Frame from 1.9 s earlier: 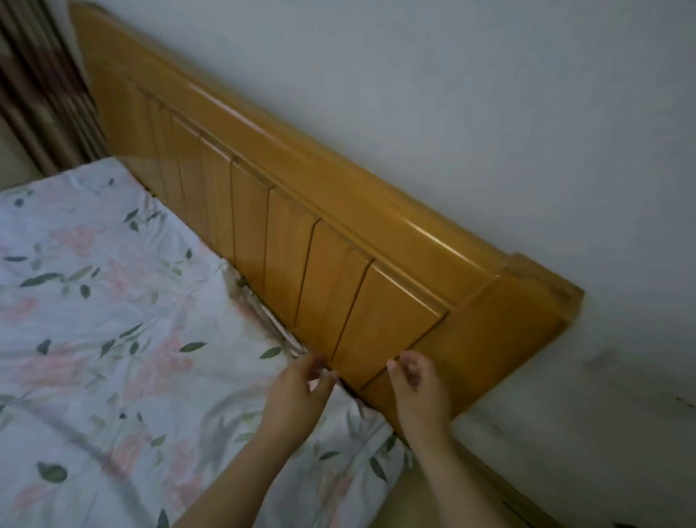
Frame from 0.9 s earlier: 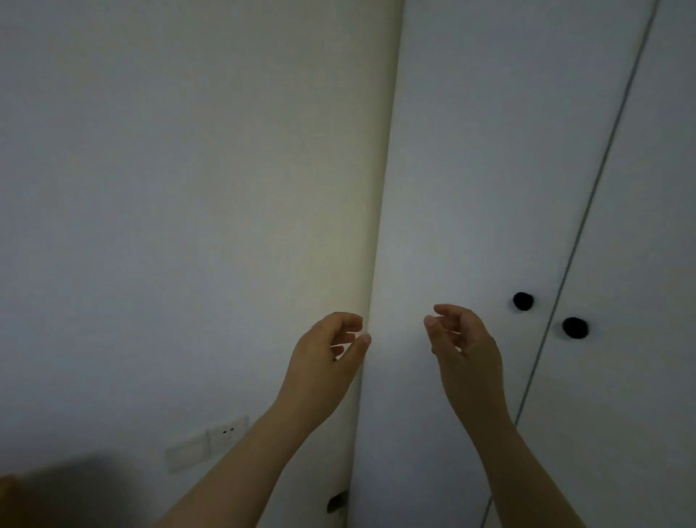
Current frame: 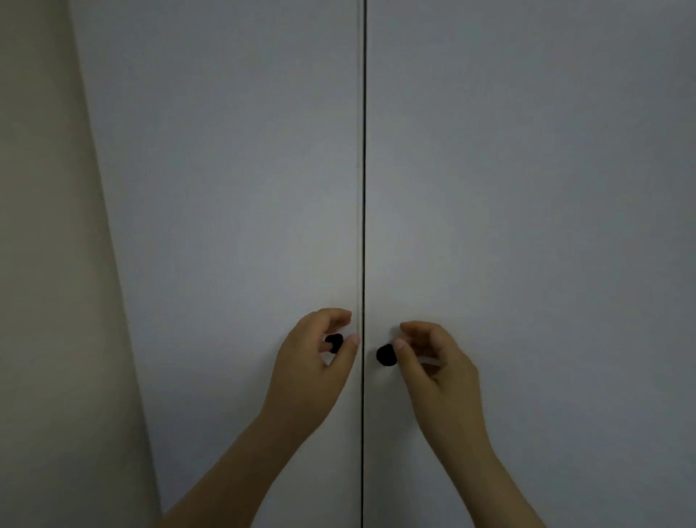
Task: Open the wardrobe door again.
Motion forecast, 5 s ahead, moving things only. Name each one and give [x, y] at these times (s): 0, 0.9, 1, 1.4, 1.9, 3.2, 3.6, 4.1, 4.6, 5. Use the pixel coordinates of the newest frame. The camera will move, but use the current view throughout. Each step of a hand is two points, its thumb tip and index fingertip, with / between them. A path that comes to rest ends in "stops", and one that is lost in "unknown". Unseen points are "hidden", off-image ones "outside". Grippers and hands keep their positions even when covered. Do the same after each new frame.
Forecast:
white wardrobe door with black knob: [538, 294] [544, 301] [543, 309] [524, 346] [534, 392] outside hidden hidden outside outside
left hand: [354, 334]/[351, 313] [334, 350]/[344, 324] [333, 351]/[343, 325] [329, 351]/[343, 326] [338, 373]/[343, 324] outside outside outside outside [338, 448]/[348, 411]
right hand: [399, 340]/[398, 329] [373, 375]/[372, 351] [377, 376]/[374, 355] [361, 415]/[360, 400] [328, 446]/[393, 459] unknown

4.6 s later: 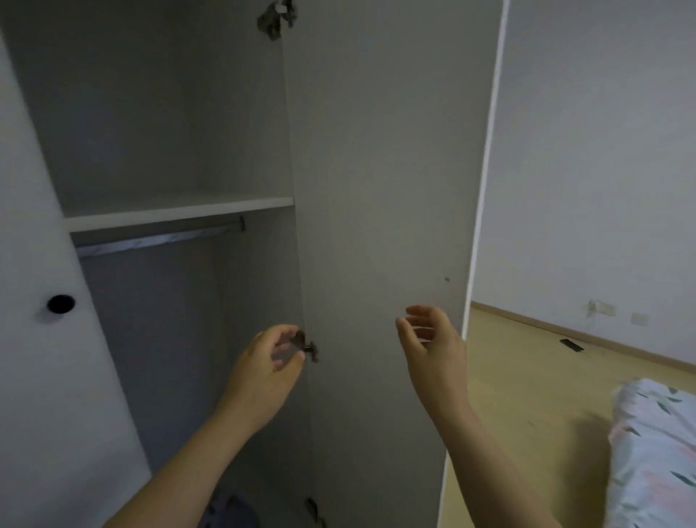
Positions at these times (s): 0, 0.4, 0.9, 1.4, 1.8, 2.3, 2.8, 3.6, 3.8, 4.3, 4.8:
white wardrobe door with black knob: [43, 327] [43, 327] outside outside outside outside outside hidden hidden hidden hidden
left hand: [300, 353]/[299, 330] [126, 353]/[120, 330] [96, 323]/[68, 293] [87, 321]/[77, 311] [57, 353]/[56, 354] outside outside unknown
right hand: [401, 316]/[406, 308] [240, 345]/[238, 339] [191, 332]/[184, 328] [184, 335]/[176, 330] [102, 392]/[94, 391] [49, 470]/[63, 466] outside unknown

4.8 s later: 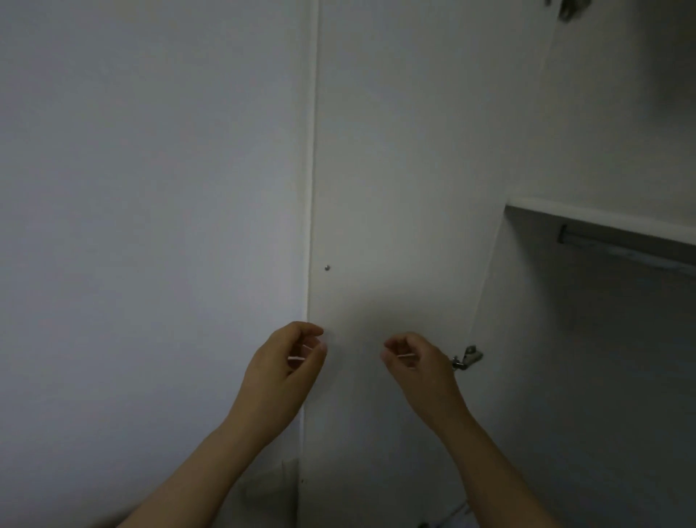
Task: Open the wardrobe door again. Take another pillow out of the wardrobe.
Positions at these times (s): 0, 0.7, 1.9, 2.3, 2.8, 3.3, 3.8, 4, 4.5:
left hand: [320, 343]/[326, 332] [535, 385]/[537, 374] [596, 527]/[595, 511] outside outside outside outside outside outside
right hand: [384, 350]/[384, 347] [615, 425]/[615, 421] outside outside outside outside outside outside outside

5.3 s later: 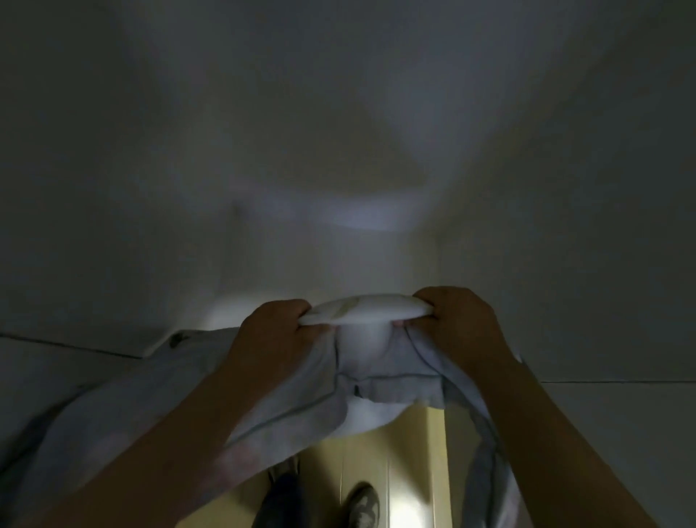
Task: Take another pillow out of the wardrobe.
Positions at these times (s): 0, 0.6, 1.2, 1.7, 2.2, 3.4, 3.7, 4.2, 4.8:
floral pillow: [315, 386] outside hidden hidden hidden hidden hidden hidden hidden
left hand: [324, 318]/[305, 335] outside unknown
right hand: [405, 314]/[417, 327] outside unknown

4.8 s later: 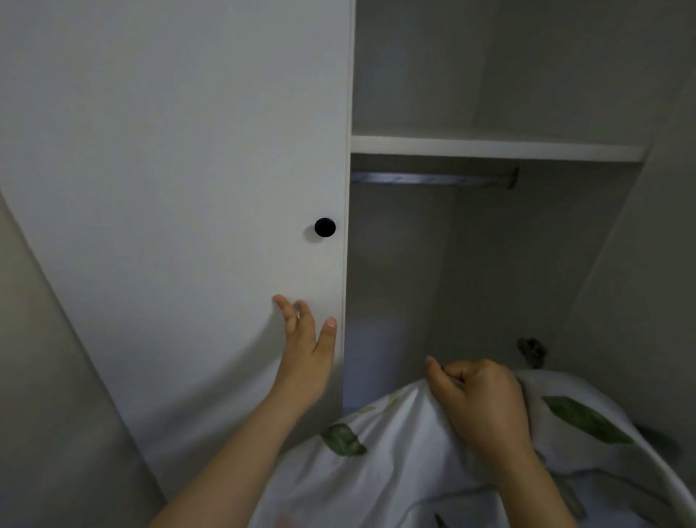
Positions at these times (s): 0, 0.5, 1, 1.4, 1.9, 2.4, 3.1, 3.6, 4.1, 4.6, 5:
white wardrobe door with black knob: [652, 299] [652, 299] [652, 299] [652, 299] [652, 299] outside outside [533, 269] [500, 252] [486, 240] [487, 239]
white wardrobe door with black knob: [185, 223] [183, 217] [205, 235] stops
floral pillow: [424, 468] [400, 473] outside outside outside outside outside outside [300, 512] [296, 477] [300, 469]
left hand: [329, 317]/[298, 295] [334, 326]/[314, 304] [367, 441]/[346, 475] [447, 509]/outside outside outside outside [341, 463]/[312, 508] [305, 420]/[270, 451] [303, 397]/[271, 420] [302, 390]/[271, 413]
right hand: [426, 364]/[470, 400] [421, 366]/[459, 412] [456, 437]/[475, 521] outside outside outside outside [383, 403]/[398, 415] [349, 341]/[364, 356] [324, 315]/[351, 317] [325, 319]/[350, 309]

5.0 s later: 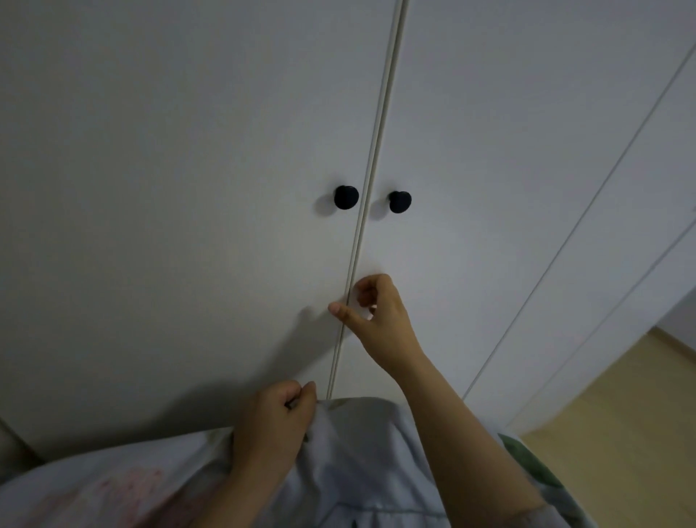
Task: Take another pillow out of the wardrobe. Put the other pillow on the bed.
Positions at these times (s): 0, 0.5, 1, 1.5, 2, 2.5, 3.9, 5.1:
white wardrobe door with black knob: [484, 207] [464, 204] [464, 204] [464, 204] hidden hidden hidden hidden
floral pillow: [332, 468] [388, 489] [620, 512] outside outside outside outside outside
left hand: [312, 383]/[285, 416] [370, 379]/[350, 413] [588, 390]/[569, 417] outside outside outside outside outside
right hand: [334, 302]/[355, 287] [433, 400]/[433, 422] [685, 429]/outside outside outside outside outside outside

